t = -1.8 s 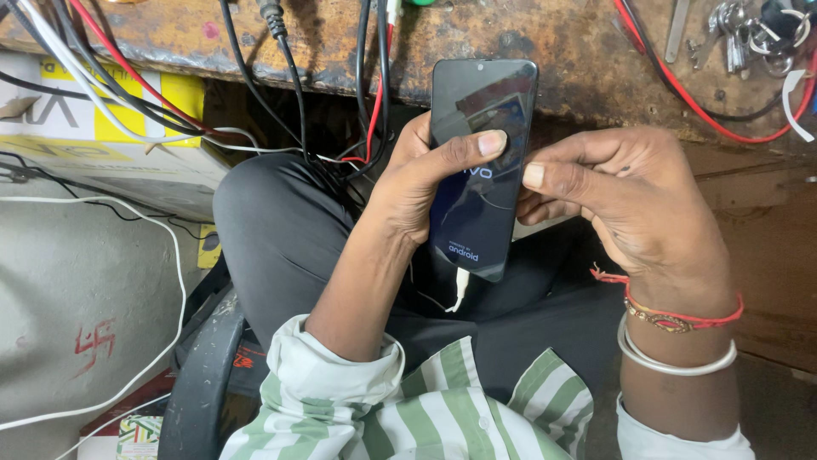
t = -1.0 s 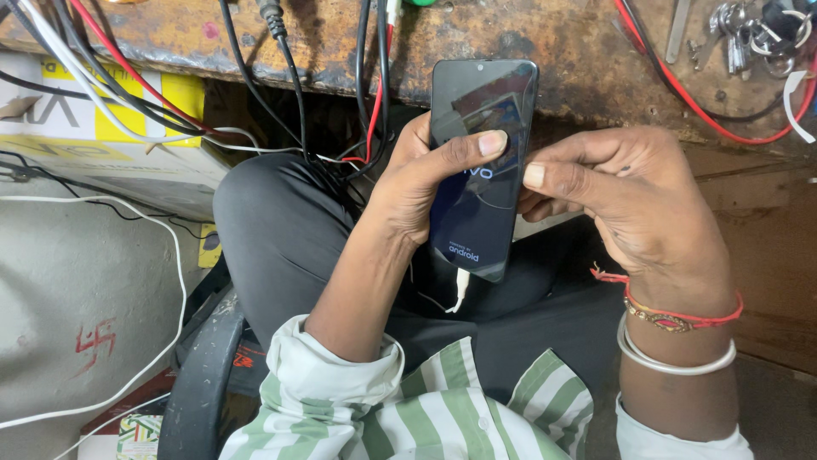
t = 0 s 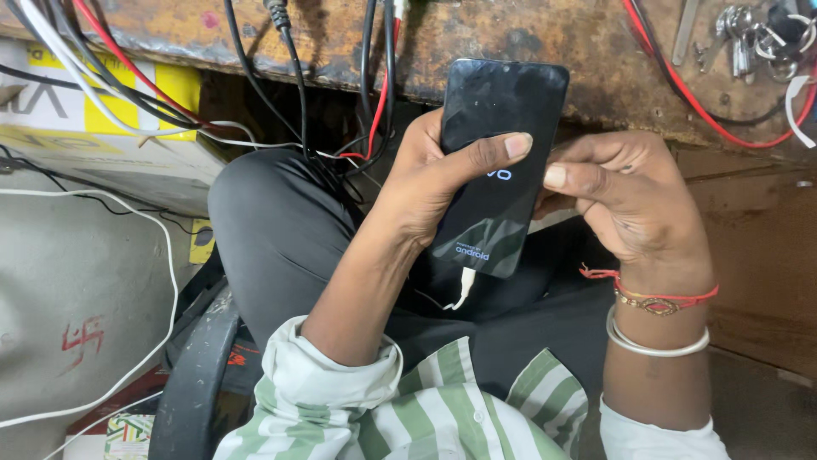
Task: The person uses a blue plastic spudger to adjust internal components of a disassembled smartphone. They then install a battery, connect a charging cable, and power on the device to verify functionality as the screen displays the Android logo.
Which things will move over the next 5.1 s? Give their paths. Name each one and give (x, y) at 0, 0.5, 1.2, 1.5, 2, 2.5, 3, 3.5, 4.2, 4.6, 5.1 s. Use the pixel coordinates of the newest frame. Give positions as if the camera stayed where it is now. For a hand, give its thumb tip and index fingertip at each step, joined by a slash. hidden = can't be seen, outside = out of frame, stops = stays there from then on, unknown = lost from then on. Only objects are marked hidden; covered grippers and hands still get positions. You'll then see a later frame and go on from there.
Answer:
black smartphone: (499, 165) (529, 147) (594, 49) (616, 41) (598, 63) (589, 54) (602, 59) stops
left hand: (515, 146)/(516, 135) (556, 133)/(549, 131) (674, 27)/(656, 16) (695, 31)/(681, 17) (678, 52)/(635, 60) (673, 42)/(643, 45) (685, 43)/(670, 33) (695, 40)/(671, 25) (691, 44)/(671, 31) (694, 43)/(667, 37) (687, 42)/(668, 29)
right hand: (568, 170)/(548, 171) (599, 157)/(578, 163) (678, 67)/(653, 49) (695, 69)/(665, 55) (658, 83)/(639, 43) (651, 78)/(632, 65) (686, 80)/(662, 60) (688, 83)/(665, 70) (681, 84)/(661, 93) (693, 80)/(661, 63) (699, 84)/(661, 66)

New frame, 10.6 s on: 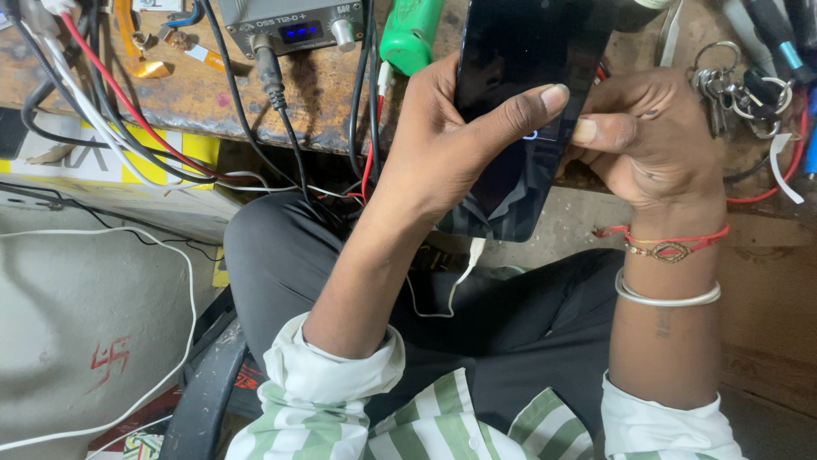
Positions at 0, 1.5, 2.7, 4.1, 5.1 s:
left hand: (552, 104)/(547, 95) (551, 107)/(549, 96) (533, 104)/(534, 102) stops
right hand: (585, 129)/(568, 124) (588, 127)/(567, 123) (575, 117)/(553, 114) stops

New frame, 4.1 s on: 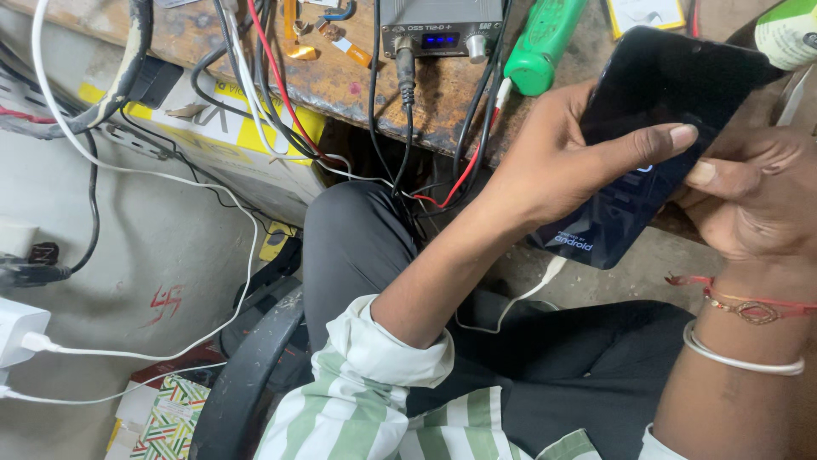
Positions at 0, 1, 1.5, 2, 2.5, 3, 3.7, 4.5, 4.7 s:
left hand: (677, 144)/(665, 147) (674, 142)/(665, 143) (675, 143)/(666, 144) (677, 143)/(666, 146) (678, 144)/(672, 144) (673, 144)/(675, 137) (673, 145)/(673, 141) (679, 147)/(677, 143) (691, 149)/(687, 142)
right hand: (692, 165)/(667, 152) (690, 166)/(665, 155) (693, 167)/(669, 158) (695, 166)/(666, 158) (697, 175)/(679, 167) (699, 176)/(681, 171) (698, 172)/(681, 173) (700, 178)/(685, 174) (704, 178)/(683, 165)

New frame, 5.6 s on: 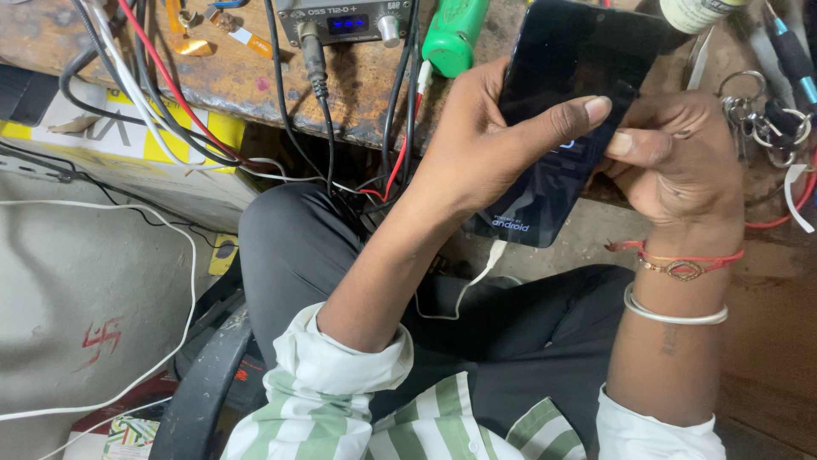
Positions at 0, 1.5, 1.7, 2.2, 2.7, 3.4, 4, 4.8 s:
black smartphone: (559, 125) (559, 127) (559, 127) (558, 121) (557, 124) (561, 125) (555, 135) (538, 147)
right hand: (619, 138)/(606, 140) (619, 139)/(599, 140) (618, 139)/(600, 140) (618, 138)/(599, 132) (613, 139)/(596, 138) (619, 147)/(604, 142) (619, 151)/(593, 134) (614, 158)/(582, 151)

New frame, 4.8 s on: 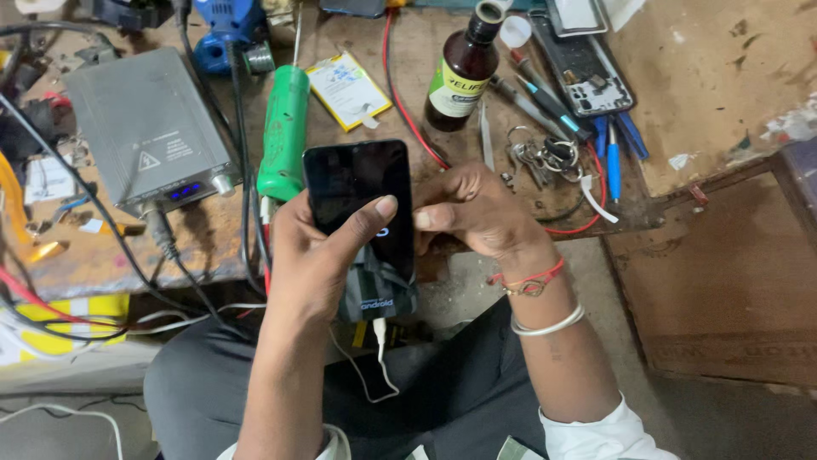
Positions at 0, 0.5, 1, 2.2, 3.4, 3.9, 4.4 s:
black smartphone: (364, 230) (366, 225) (368, 249) (366, 224) stops
left hand: (389, 204)/(380, 189) (390, 205)/(382, 193) (390, 218)/(384, 210) (391, 198)/(384, 185) stops

